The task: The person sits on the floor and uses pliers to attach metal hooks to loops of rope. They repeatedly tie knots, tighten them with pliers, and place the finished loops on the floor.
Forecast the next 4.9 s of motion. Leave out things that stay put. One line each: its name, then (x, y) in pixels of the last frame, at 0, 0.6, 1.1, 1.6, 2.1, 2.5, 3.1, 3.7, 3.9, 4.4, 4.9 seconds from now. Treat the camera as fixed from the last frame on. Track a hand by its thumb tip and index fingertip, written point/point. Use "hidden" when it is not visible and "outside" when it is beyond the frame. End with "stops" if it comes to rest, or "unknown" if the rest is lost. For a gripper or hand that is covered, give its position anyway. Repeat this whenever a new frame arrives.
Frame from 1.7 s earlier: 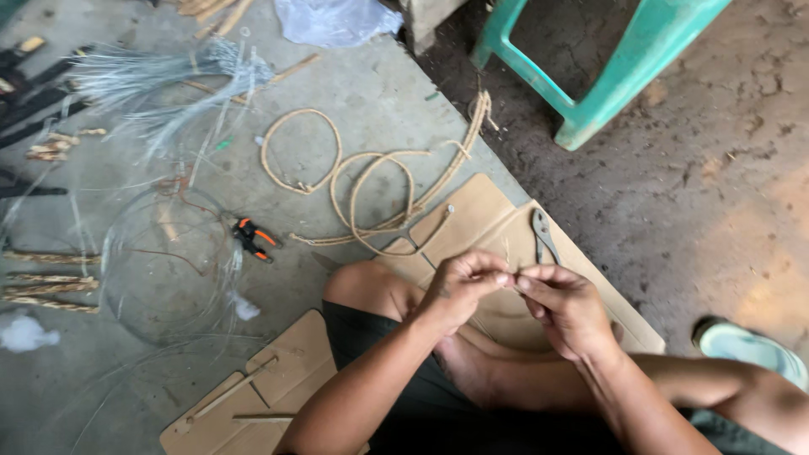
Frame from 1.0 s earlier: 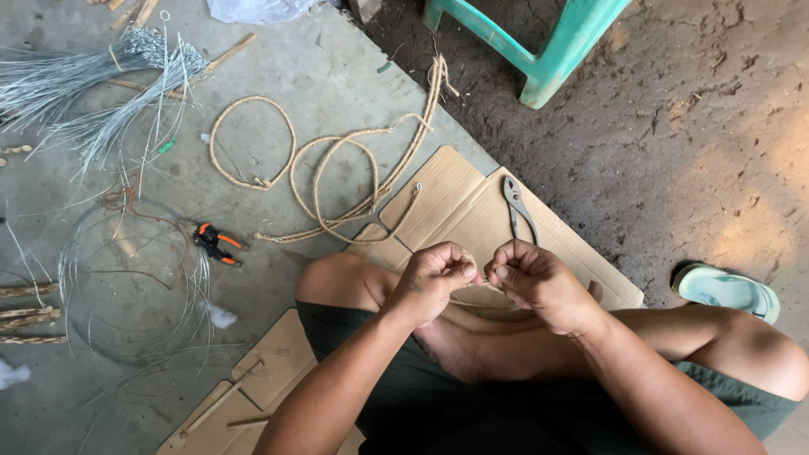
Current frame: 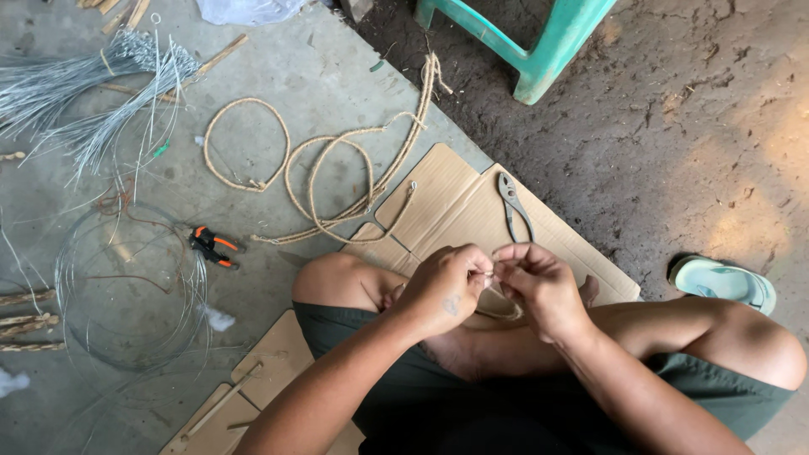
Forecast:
large jute rope loop: (493, 297) (486, 295) (507, 304) (495, 280) (488, 314) (455, 278) (515, 217) (509, 224) (498, 265) (506, 265) (507, 218)
left hand: (485, 274)/(484, 266) (476, 267)/(474, 262) (496, 281)/(485, 280) (473, 266)/(470, 274) (495, 317)/(487, 331) (505, 298)/(483, 314) (385, 223)/(388, 229) (429, 242)/(453, 270) (410, 269)/(432, 323) (395, 271)/(418, 319) (400, 243)/(437, 290)
right hand: (498, 267)/(496, 259) (489, 282)/(485, 275) (497, 275)/(492, 282) (516, 262)/(519, 266) (536, 280)/(535, 304) (531, 266)/(527, 285) (597, 202)/(560, 214) (591, 234)/(559, 247) (593, 266)/(571, 283) (606, 270)/(584, 285) (608, 235)/(581, 255)

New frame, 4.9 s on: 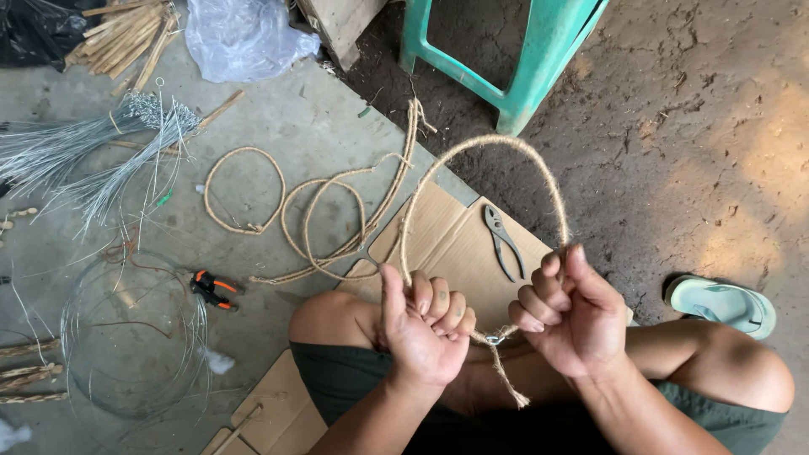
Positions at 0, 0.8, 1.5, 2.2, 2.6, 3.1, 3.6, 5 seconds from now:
large jute rope loop: (484, 239) (477, 290) (488, 331) (489, 347) (478, 333) (473, 272) (483, 254) (483, 270)
left hand: (385, 269)/(423, 312) (387, 255)/(398, 295) (425, 282)/(434, 317) (445, 279)/(443, 317) (432, 276)/(420, 315) (384, 251)/(427, 260) (393, 236)/(419, 254) (406, 244)/(419, 268)
right hand: (583, 249)/(557, 269) (553, 256)/(551, 288) (538, 261)/(533, 283) (518, 285)/(516, 309) (534, 288)/(543, 315) (556, 236)/(544, 256) (562, 209)/(538, 227) (550, 220)/(541, 240)

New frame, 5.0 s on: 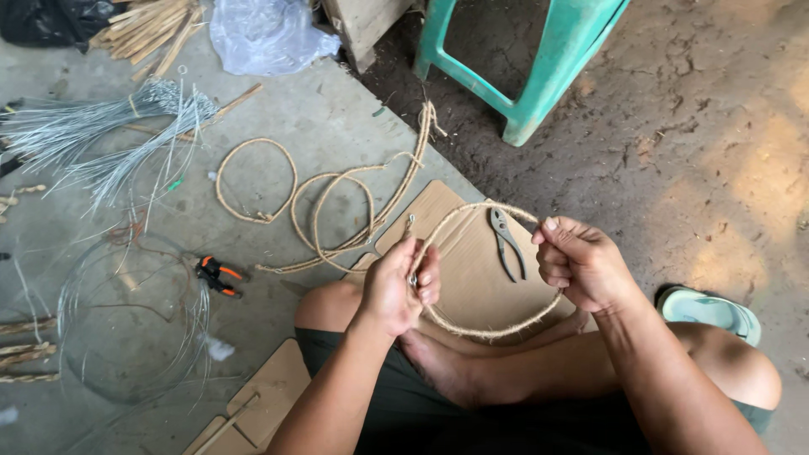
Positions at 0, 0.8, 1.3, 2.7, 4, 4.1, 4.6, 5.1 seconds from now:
large jute rope loop: (488, 269) (483, 279) (470, 266) (509, 298) (512, 282) (509, 286) (505, 296) (511, 282)
left hand: (415, 240)/(427, 264) (417, 247)/(423, 278) (391, 238)/(414, 256) (449, 268)/(463, 299) (450, 285)/(468, 304) (456, 281)/(468, 312) (458, 303)/(473, 335) (452, 285)/(473, 315)
right hand: (553, 225)/(544, 243) (548, 235)/(538, 253) (544, 244)/(533, 261) (534, 244)/(523, 230) (540, 231)/(528, 226) (537, 230)/(529, 229) (529, 230)/(529, 224) (535, 210)/(536, 219)

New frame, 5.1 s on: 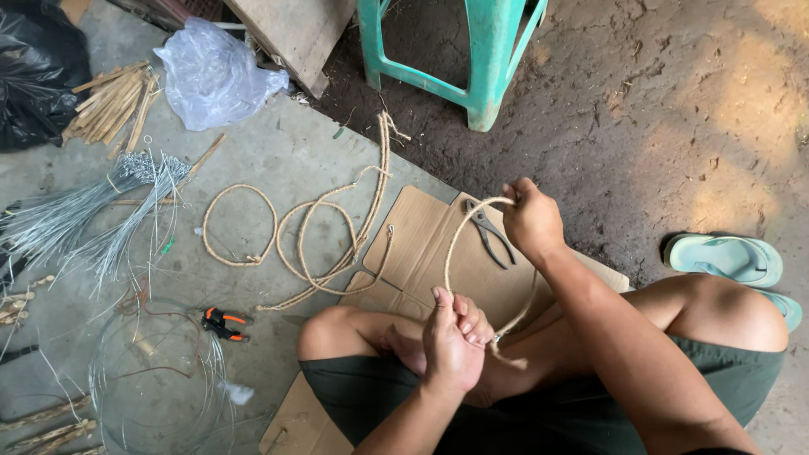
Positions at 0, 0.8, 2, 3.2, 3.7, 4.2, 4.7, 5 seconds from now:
large jute rope loop: (492, 269) (426, 238) (432, 267) (410, 229) (451, 238) (448, 252) (438, 252) (434, 252)
left hand: (430, 287)/(457, 312) (356, 281)/(391, 301) (340, 262)/(368, 263) (357, 255)/(374, 268) (379, 261)/(402, 288) (378, 287)/(404, 313) (357, 266)/(381, 289) (351, 264)/(373, 288)
right hand: (503, 191)/(509, 199) (497, 212)/(467, 221) (499, 224)/(485, 240) (515, 223)/(479, 232) (515, 204)/(511, 227) (511, 210)/(511, 233) (506, 216)/(504, 243) (508, 211)/(509, 243)

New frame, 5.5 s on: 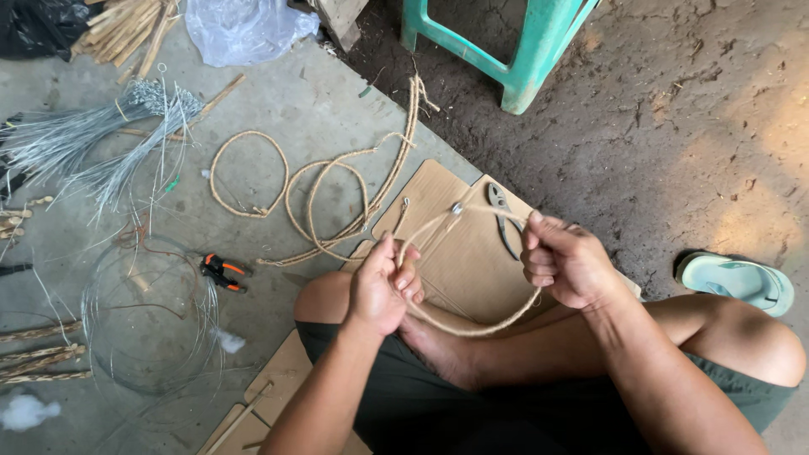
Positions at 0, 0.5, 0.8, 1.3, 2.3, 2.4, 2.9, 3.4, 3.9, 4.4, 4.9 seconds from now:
large jute rope loop: (470, 269) (464, 279) (473, 299) (475, 307) (508, 250) (514, 253) (504, 252) (474, 223) (466, 200) (479, 216) (478, 200)
left hand: (388, 236)/(405, 259) (397, 240)/(392, 269) (428, 264)/(434, 290) (462, 288)/(471, 293) (436, 256)/(453, 281) (447, 260)/(464, 292) (434, 265)/(458, 295) (381, 238)/(412, 257) (374, 230)/(404, 251) (377, 212)/(404, 229) (381, 201)/(404, 219)
right hand: (539, 212)/(538, 240) (534, 228)/(538, 255) (512, 248)/(509, 269) (490, 278)/(517, 292) (550, 195)/(545, 173) (552, 193)/(544, 165) (542, 192)/(547, 165) (561, 198)/(532, 209) (555, 203)/(521, 220) (566, 198)/(545, 202) (567, 181)/(553, 196)

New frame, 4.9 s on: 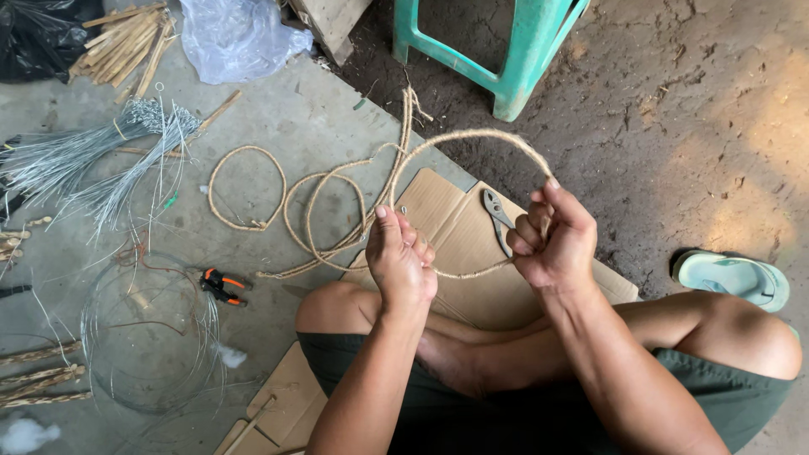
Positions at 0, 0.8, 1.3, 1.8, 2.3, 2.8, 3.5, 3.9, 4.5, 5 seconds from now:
large jute rope loop: (471, 205) (451, 207) (462, 231) (454, 244) (452, 234) (461, 278) (401, 170) (402, 196) (402, 184) (412, 200)
gray metal pliers: (498, 219) (498, 219) (498, 219) (498, 219) (498, 219) (498, 219) (508, 214) (516, 209) (482, 252) (479, 254)
left hand: (377, 208)/(400, 226) (367, 225)/(393, 239) (375, 207)/(394, 238) (372, 214)/(392, 239) (370, 228)/(393, 242) (440, 221)/(446, 214) (326, 186)/(339, 183) (309, 187)/(328, 186) (313, 172)/(332, 174) (326, 176)/(346, 179)
right hand: (556, 183)/(543, 198) (482, 223)/(501, 213) (500, 222)/(513, 219) (497, 221)/(503, 216) (517, 209)/(496, 205) (483, 225)/(468, 224) (505, 249)/(526, 217) (520, 221)/(495, 213) (490, 286)/(458, 249) (490, 282)/(457, 244)

